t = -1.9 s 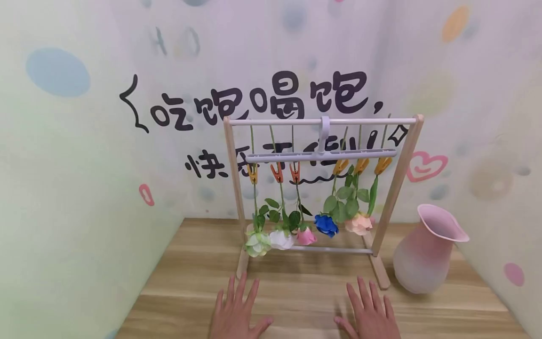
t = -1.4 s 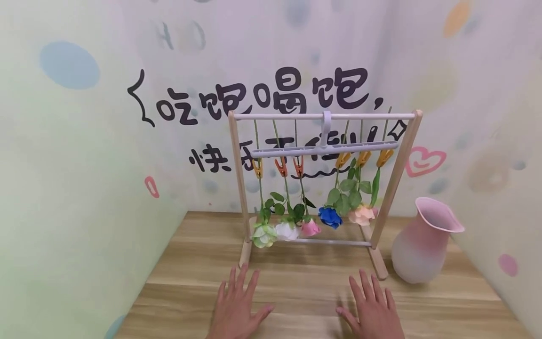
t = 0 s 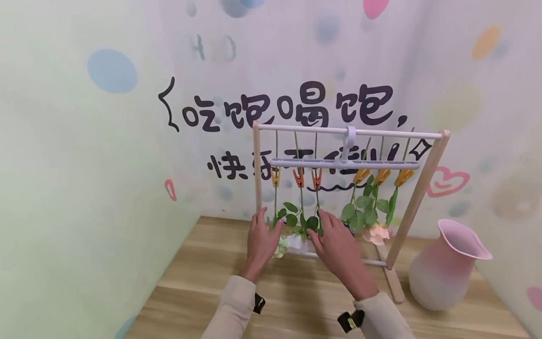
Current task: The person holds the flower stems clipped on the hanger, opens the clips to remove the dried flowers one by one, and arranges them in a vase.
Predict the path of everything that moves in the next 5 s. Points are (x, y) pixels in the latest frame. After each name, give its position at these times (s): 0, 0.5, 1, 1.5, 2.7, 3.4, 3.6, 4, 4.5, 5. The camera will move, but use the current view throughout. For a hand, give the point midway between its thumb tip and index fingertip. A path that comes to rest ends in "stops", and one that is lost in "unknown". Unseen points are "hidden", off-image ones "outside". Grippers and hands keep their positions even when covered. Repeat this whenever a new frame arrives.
pale green rose: (280, 245) (280, 245) (282, 243) (281, 247) (263, 291) (244, 279) (247, 281) (257, 288) (262, 288) (308, 270)
left hand: (274, 213) (278, 211) (280, 212) (281, 215) (273, 257) (278, 267) (281, 270) (293, 280) (300, 282) (305, 259)
right hand: (313, 220) (283, 189) (275, 182) (276, 181) (279, 188) (318, 234) (324, 253) (319, 280) (328, 283) (336, 276)

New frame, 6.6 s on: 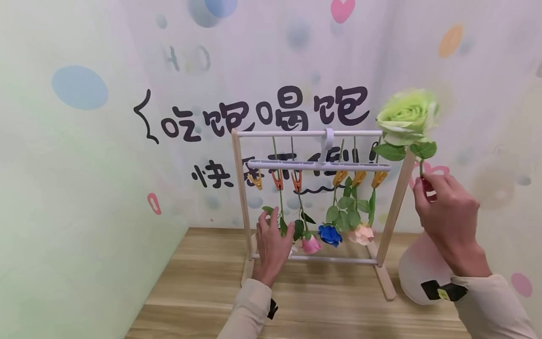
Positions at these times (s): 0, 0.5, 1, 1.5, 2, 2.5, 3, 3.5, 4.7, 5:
pale green rose: (409, 124) (421, 144) (420, 178) (419, 180) (423, 194) stops
white rose: (291, 247) (291, 247) (291, 247) (291, 247) (280, 213) (275, 214) (272, 217) (271, 220) (272, 222) (270, 226)
left hand: (285, 214) (284, 215) (286, 216) (282, 211) (285, 212) (282, 214) (280, 216) (279, 219) (278, 224) (275, 230)
right hand: (420, 178) (434, 189) (431, 224) (431, 234) (436, 223) (417, 198) (352, 192) (298, 187) (279, 182) (279, 181)

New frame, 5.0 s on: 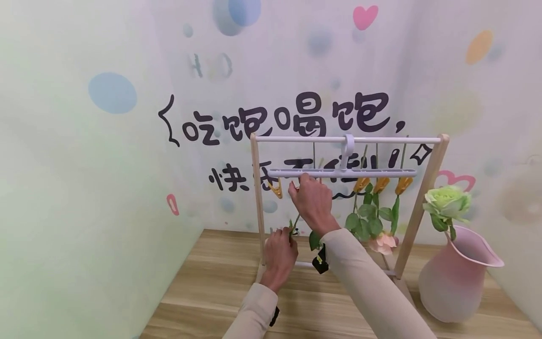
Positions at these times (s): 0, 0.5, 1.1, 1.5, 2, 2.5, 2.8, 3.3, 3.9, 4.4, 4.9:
white rose: (292, 230) (259, 270) (259, 268) (263, 259) (270, 257) (273, 256) (274, 255) (275, 253) (299, 225) (330, 193) (376, 151)
left hand: (290, 235) (286, 255) (287, 262) (290, 267) (298, 272) (302, 273) (303, 272) (306, 264) (287, 242) (299, 229) (309, 219)
right hand: (296, 186) (295, 186) (311, 197) (342, 221) (344, 273) (335, 293) (335, 293) (337, 289) (355, 265) (379, 242) (415, 213)

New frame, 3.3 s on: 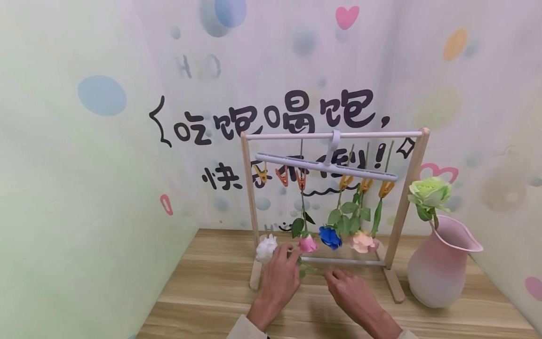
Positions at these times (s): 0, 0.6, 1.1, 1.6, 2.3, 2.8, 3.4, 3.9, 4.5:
white rose: (268, 249) (290, 220) (318, 188) (361, 146) (389, 123) (416, 147) (439, 176) (447, 208) (442, 217)
pink rose: (307, 243) (307, 243) (307, 243) (307, 243) (303, 235) (310, 235) (318, 238) (319, 238) (315, 245)
left hand: (297, 257) (278, 237) (290, 224) (300, 215) (301, 211) (305, 211) (312, 220) (314, 223) (313, 227)
right hand: (328, 280) (344, 257) (366, 234) (398, 205) (432, 182) (448, 205) (447, 230) (451, 238) (482, 204)

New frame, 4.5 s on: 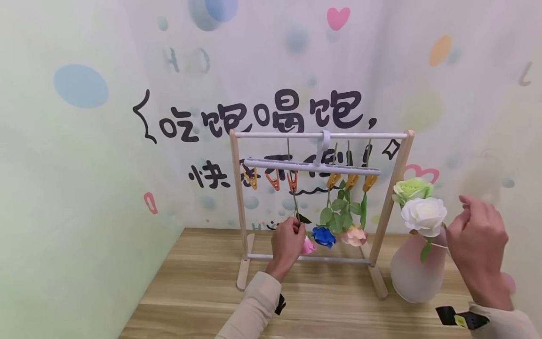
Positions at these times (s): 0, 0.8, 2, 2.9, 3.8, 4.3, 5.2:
pink rose: (307, 245) (308, 248) (303, 258) (275, 295) (286, 274) (289, 270) (298, 249)
left hand: (301, 226) (302, 229) (299, 238) (280, 279) (276, 271) (279, 268) (295, 250)
right hand: (462, 204) (332, 186) (296, 185) (303, 198) (310, 271) (309, 276) (325, 267)

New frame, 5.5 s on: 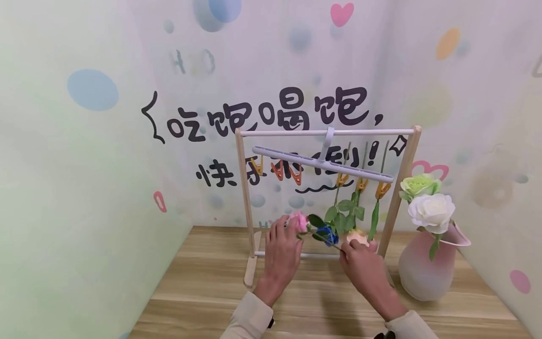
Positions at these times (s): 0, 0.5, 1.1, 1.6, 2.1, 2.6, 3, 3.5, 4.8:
pink rose: (300, 222) (339, 181) (406, 142) (442, 126) (450, 148) (439, 168) (442, 192) hidden (445, 211)
blue rose: (327, 234) (327, 234) (327, 234) (327, 234) (327, 234) (332, 243) (333, 248) (332, 251) (330, 253)
left hand: (299, 230) (299, 228) (308, 224) (319, 217) (327, 211) (333, 213) (336, 222) (335, 227) (336, 227)
right hand: (343, 252) (372, 225) (420, 189) (442, 180) (445, 203) (443, 218) (447, 213) (429, 204) (339, 191)

